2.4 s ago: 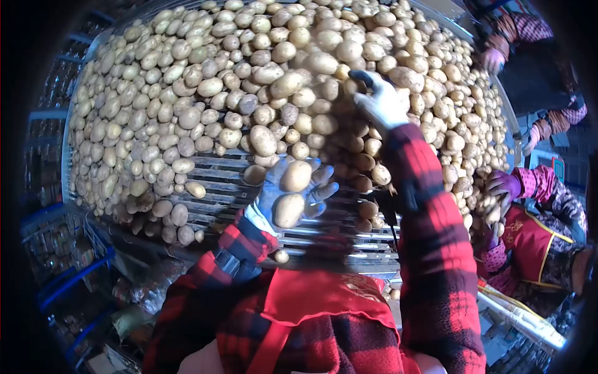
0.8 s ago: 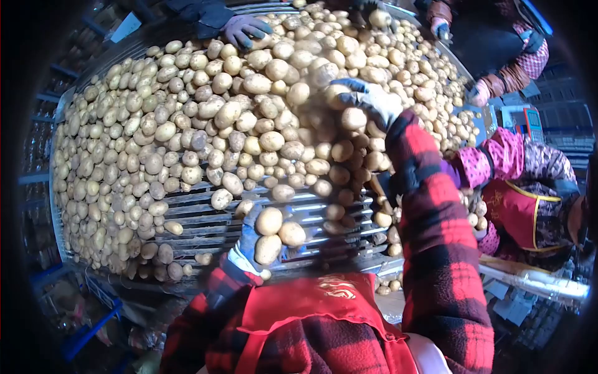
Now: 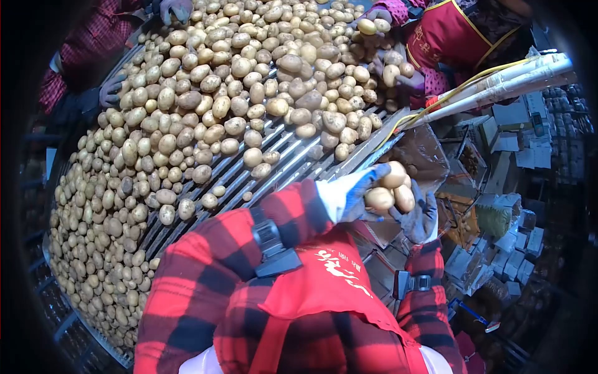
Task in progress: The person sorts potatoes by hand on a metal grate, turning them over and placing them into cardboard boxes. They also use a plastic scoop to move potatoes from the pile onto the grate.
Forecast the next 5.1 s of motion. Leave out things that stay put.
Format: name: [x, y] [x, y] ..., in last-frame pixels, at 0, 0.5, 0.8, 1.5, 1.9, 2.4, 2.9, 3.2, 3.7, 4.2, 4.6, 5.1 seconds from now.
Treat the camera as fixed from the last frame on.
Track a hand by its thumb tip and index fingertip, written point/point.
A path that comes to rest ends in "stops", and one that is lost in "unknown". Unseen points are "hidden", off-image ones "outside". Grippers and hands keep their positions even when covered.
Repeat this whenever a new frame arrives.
oval yellow potato: hidden [328, 113] [273, 108] [389, 207] [406, 202] [402, 219] [401, 233] [427, 243] hidden hidden hidden hidden
left hand: [382, 169]/[394, 177] [283, 190]/[301, 187] [265, 190]/[279, 185] [297, 196]/[299, 185] [307, 206]/[309, 191] [297, 205]/[304, 188] [297, 202]/[304, 186] [292, 203]/[302, 188] [310, 210]/[310, 190] [291, 208]/[293, 191] [236, 173]/[241, 164] [224, 139]/[236, 136]
right hand: [427, 191]/[409, 179] [324, 124]/[325, 107] [275, 108]/[279, 103] [396, 191]/[387, 187] [425, 204]/[411, 188] [418, 220]/[409, 209] [416, 236]/[405, 227] [437, 249]/[428, 237] [457, 218]/[453, 212] [286, 155]/[281, 130] [252, 76]/[253, 57] [209, 116]/[201, 99]

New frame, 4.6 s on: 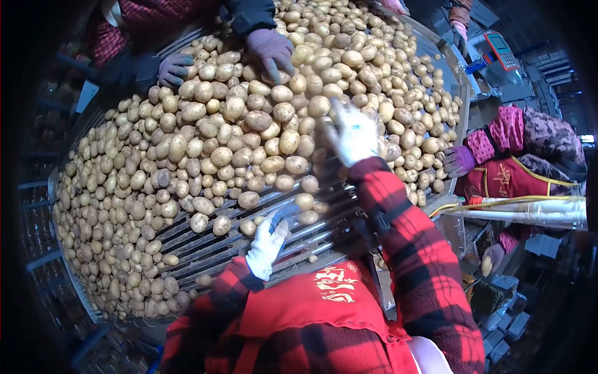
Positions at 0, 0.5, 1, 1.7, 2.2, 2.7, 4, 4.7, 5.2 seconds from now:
handful of round potatoes: hidden [286, 204] [273, 231] [246, 229] [217, 202] [191, 206] [296, 254] hidden hidden
left hand: [290, 220]/[295, 209] [289, 185]/[300, 184] [273, 207]/[283, 208] [241, 211]/[260, 191] [198, 187]/[226, 171] [169, 198]/[182, 178] [261, 222]/[300, 234] [345, 263]/[350, 255] [198, 216]/[199, 197]
right hand: [332, 124]/[338, 103] [283, 159]/[276, 133] [290, 141]/[284, 122] [247, 79]/[254, 63] [240, 120]/[222, 107] [193, 101]/[192, 84] [344, 238]/[322, 220] [396, 264]/[402, 254] [343, 227]/[343, 212]

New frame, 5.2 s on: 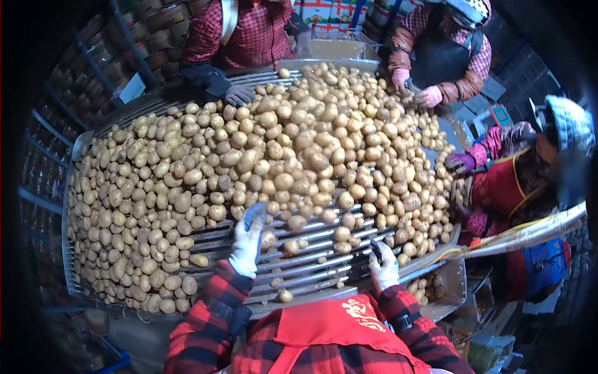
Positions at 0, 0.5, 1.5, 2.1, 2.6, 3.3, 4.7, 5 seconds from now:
round yellow potato: hidden hidden hidden hidden hidden hidden [329, 162] [354, 220]
left hand: [261, 217]/[264, 204] [271, 149]/[266, 133] [280, 140]/[268, 130] [310, 184]/[302, 164] [362, 220]/[366, 199] [320, 233]/[326, 224] [284, 183]/[302, 177] [314, 203]/[311, 185]
right hand: [373, 255]/[374, 243] [368, 256]/[367, 237] [300, 103]/[302, 93] [320, 186]/[319, 168] [378, 170]/[380, 150] [329, 190]/[321, 174] [326, 161]/[323, 159] [359, 201]/[343, 197]

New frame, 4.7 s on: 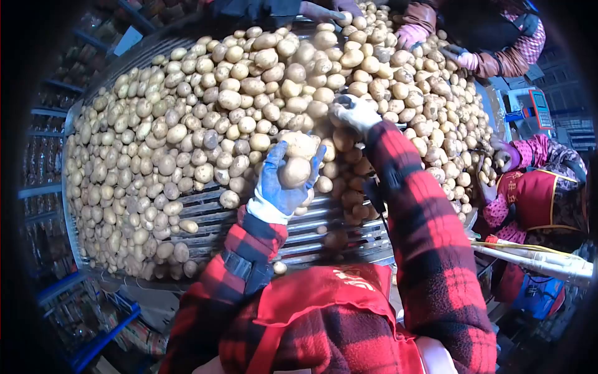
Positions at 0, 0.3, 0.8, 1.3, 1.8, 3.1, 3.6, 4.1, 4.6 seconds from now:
large pale potato: [299, 145] [300, 146] [381, 214] [409, 289] [423, 332] hidden hidden hidden hidden
round brown potato: [295, 172] [307, 175] [408, 267] hidden hidden hidden hidden hidden hidden
round yellow potato: [340, 114] [362, 202] [407, 290] [397, 308] hidden hidden hidden hidden hidden
left hand: [277, 144]/[302, 135] [315, 172]/[312, 147] [372, 205]/[386, 192] [408, 296]/[415, 274] [361, 276]/[379, 265] [351, 160]/[359, 141] [352, 158]/[360, 140] [339, 170]/[348, 150] [353, 158]/[345, 137]
right hand: [336, 113]/[333, 109] [373, 179]/[353, 168] [424, 278]/[414, 250] [415, 302]/[411, 274] [433, 334]/[434, 331] [377, 133]/[396, 117] [412, 162]/[436, 150] [367, 190]/[371, 169] [384, 101]/[389, 98]

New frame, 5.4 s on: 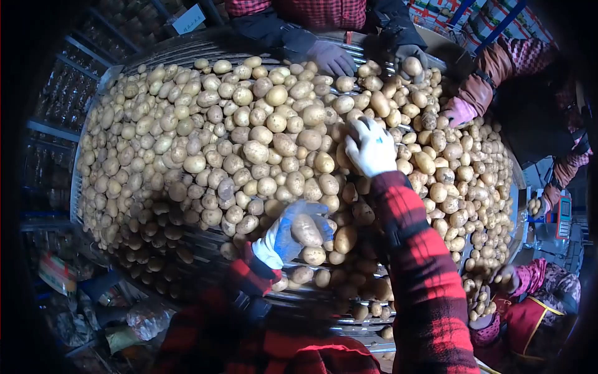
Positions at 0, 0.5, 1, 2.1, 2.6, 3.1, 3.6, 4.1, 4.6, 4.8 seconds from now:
oblong speckled potato: [306, 231] [306, 240] [306, 244] [307, 246] [308, 248] [310, 250] [306, 242] [399, 334] outside outside
pair of yellow potatoes: hidden hidden hidden hidden hidden [331, 201] outside hidden hidden hidden
left hand: [318, 226]/[329, 221] [314, 233]/[325, 226] [312, 230]/[330, 227] [315, 229]/[332, 232] [320, 233]/[332, 225] [313, 234]/[323, 235] [312, 220]/[328, 216] [399, 324]/[410, 315] [349, 343]/[353, 334] [340, 346]/[346, 339]
right hand: [347, 141]/[351, 124] [305, 128]/[303, 108] [303, 130]/[295, 124] [288, 105]/[278, 85] [248, 137]/[253, 129] [362, 180]/[319, 155] outside/[405, 360] [401, 348]/[404, 320] outside outside

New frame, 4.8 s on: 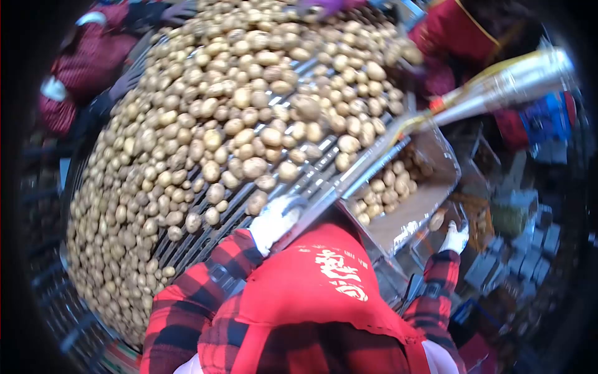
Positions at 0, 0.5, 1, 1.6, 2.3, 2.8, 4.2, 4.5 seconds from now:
pair of speckled potatoes: hidden hidden hidden hidden [200, 117] [211, 138] [161, 195] [143, 200]
left hand: [298, 213]/[303, 204] [242, 170]/[233, 148] [214, 102]/[207, 88] [260, 148]/[256, 130] [202, 96]/[222, 90] [213, 123]/[222, 110] [145, 192]/[158, 173] [129, 204]/[136, 177]
right hand: [448, 220]/[453, 215] [269, 139]/[261, 114] [222, 74]/[215, 58] [245, 50]/[247, 38] [226, 40]/[220, 33] [228, 36]/[228, 30] [138, 122]/[137, 110] [132, 130]/[131, 120]

